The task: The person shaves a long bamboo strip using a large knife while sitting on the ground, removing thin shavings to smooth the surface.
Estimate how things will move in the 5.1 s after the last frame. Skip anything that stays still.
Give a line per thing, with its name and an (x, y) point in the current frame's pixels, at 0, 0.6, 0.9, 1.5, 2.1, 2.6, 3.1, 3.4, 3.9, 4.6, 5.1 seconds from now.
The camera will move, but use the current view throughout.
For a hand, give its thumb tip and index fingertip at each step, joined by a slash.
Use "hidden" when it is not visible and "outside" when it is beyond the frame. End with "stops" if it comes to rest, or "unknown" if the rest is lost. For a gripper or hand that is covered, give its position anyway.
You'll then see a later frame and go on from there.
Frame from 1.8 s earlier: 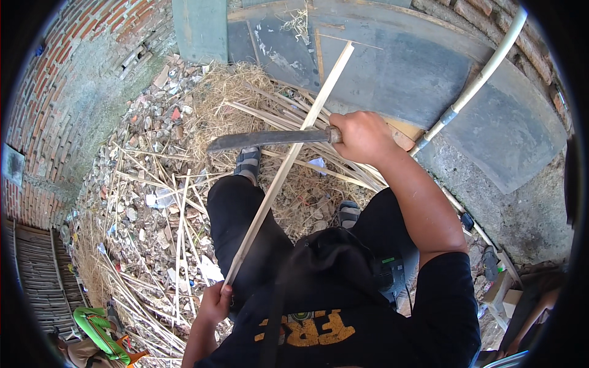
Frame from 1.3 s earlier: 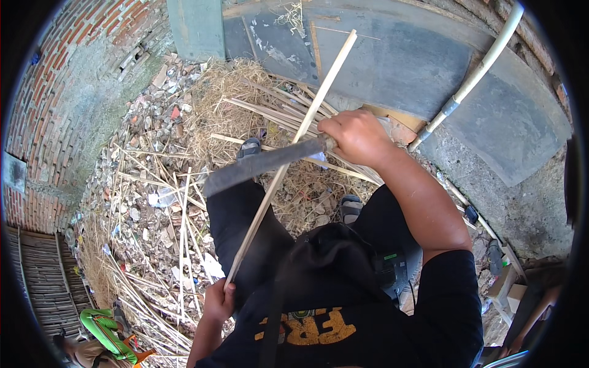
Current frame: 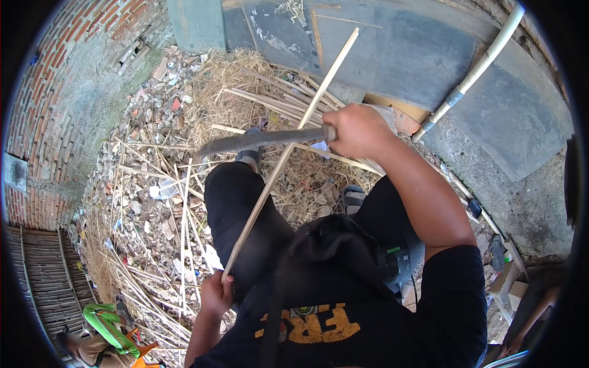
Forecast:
large knife with wooden handle: (274, 137) (297, 84) (292, 95) (278, 128) (302, 83) (280, 132) (296, 95) (307, 92) (298, 98) (293, 82) (301, 78)
long pale bamboo strip: (285, 158) (291, 153) (282, 148) (290, 156) (290, 155) (290, 157) (286, 156) (289, 155) (295, 158) (282, 144) (281, 146)
right hand: (335, 136)/(336, 126) (344, 115)/(348, 109) (343, 127)/(342, 118) (341, 135)/(337, 126) (354, 114)/(354, 106) (345, 136)/(339, 128) (350, 120)/(349, 111) (348, 121)/(349, 113) (353, 123)/(350, 117) (344, 122)/(343, 114) (353, 109)/(347, 99)

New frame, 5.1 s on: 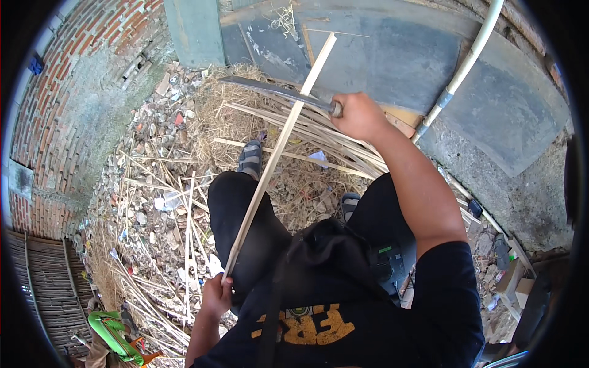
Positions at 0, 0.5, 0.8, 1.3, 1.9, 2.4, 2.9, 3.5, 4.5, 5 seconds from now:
large knife with wooden handle: (287, 93) (279, 107) (305, 78) (303, 82) (304, 94) (306, 100) (311, 101) (311, 102) (283, 120) (292, 108)
long pale bamboo strip: (274, 158) (273, 153) (278, 162) (277, 165) (279, 171) (285, 171) (288, 176) (286, 176) (275, 164) (271, 160)
left hand: (230, 277)/(227, 287) (230, 276)/(229, 286) (224, 281)/(226, 291) (227, 281)/(220, 282) (233, 278)/(215, 278) (237, 275)/(216, 278) (235, 277)/(215, 278) (229, 274)/(221, 277) (232, 267)/(220, 274) (235, 265)/(223, 273)
right hand: (337, 118)/(332, 109) (338, 121)/(333, 111) (351, 105)/(349, 97) (348, 111)/(350, 100) (354, 117)/(352, 107) (358, 118)/(353, 111) (365, 115)/(360, 109) (356, 119)/(358, 110) (336, 130)/(332, 123) (341, 131)/(337, 124)

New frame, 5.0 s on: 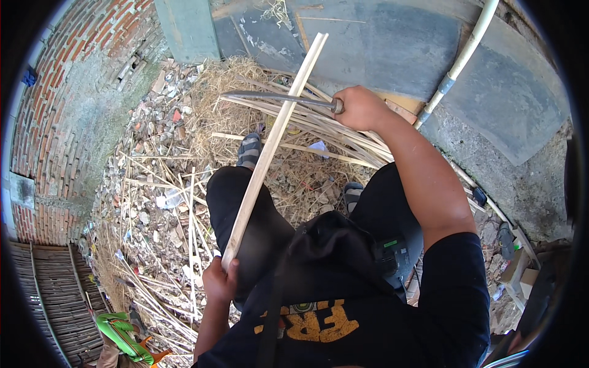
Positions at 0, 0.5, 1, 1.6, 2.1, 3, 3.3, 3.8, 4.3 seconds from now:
large knife with wooden handle: (288, 98) (277, 103) (269, 126) (274, 124) (299, 75) (287, 85) (287, 87) (297, 63) (290, 75)
left hand: (237, 261)/(225, 270) (237, 263)/(223, 271) (236, 265)/(223, 272) (236, 267)/(227, 274) (229, 263)/(226, 270) (234, 265)/(229, 272) (235, 265)/(231, 269) (235, 263)/(230, 269) (236, 276)/(224, 278)
right hand: (341, 120)/(336, 113) (333, 121)/(327, 113) (331, 127)/(326, 121) (334, 124)/(329, 117) (336, 112)/(335, 105) (332, 109)/(332, 101) (334, 115)/(332, 108) (341, 96)/(338, 88) (342, 101)/(344, 91)

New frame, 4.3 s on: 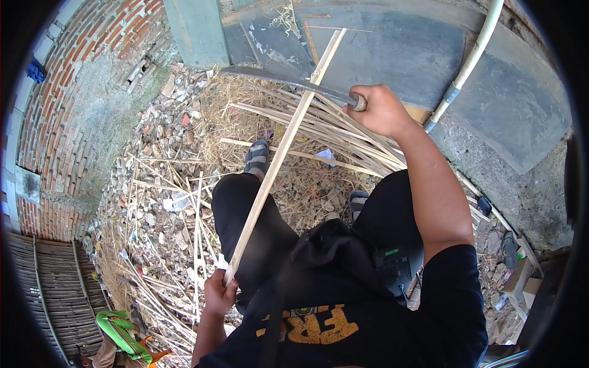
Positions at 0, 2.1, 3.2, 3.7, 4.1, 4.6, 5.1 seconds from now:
large knife with wooden handle: (299, 84) (278, 146) (325, 75) (293, 105) (295, 100) (309, 94) (287, 119)
long pale bamboo strip: (280, 155) (287, 173) (289, 171) (284, 169) (283, 168) (290, 171) (281, 168)
right hand: (349, 110)/(351, 100) (339, 133)/(337, 127) (362, 104)/(362, 98) (346, 124)/(343, 117) (346, 124)/(341, 112) (358, 114)/(358, 106) (344, 127)/(343, 117)

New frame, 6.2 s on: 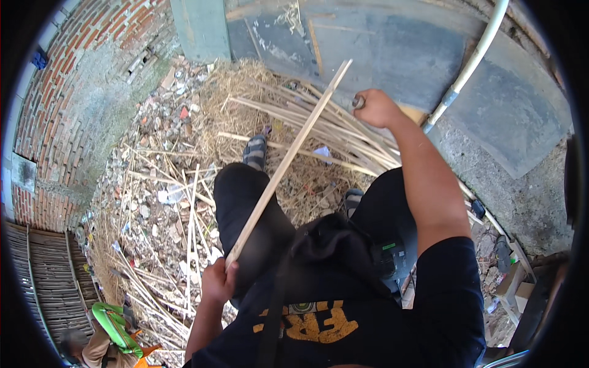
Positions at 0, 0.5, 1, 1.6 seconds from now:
large knife with wooden handle: (322, 89) (321, 60) (321, 69) (324, 82)
right hand: (357, 114)/(356, 108) (359, 99)/(359, 92) (363, 103)/(361, 98) (363, 109)/(361, 103)

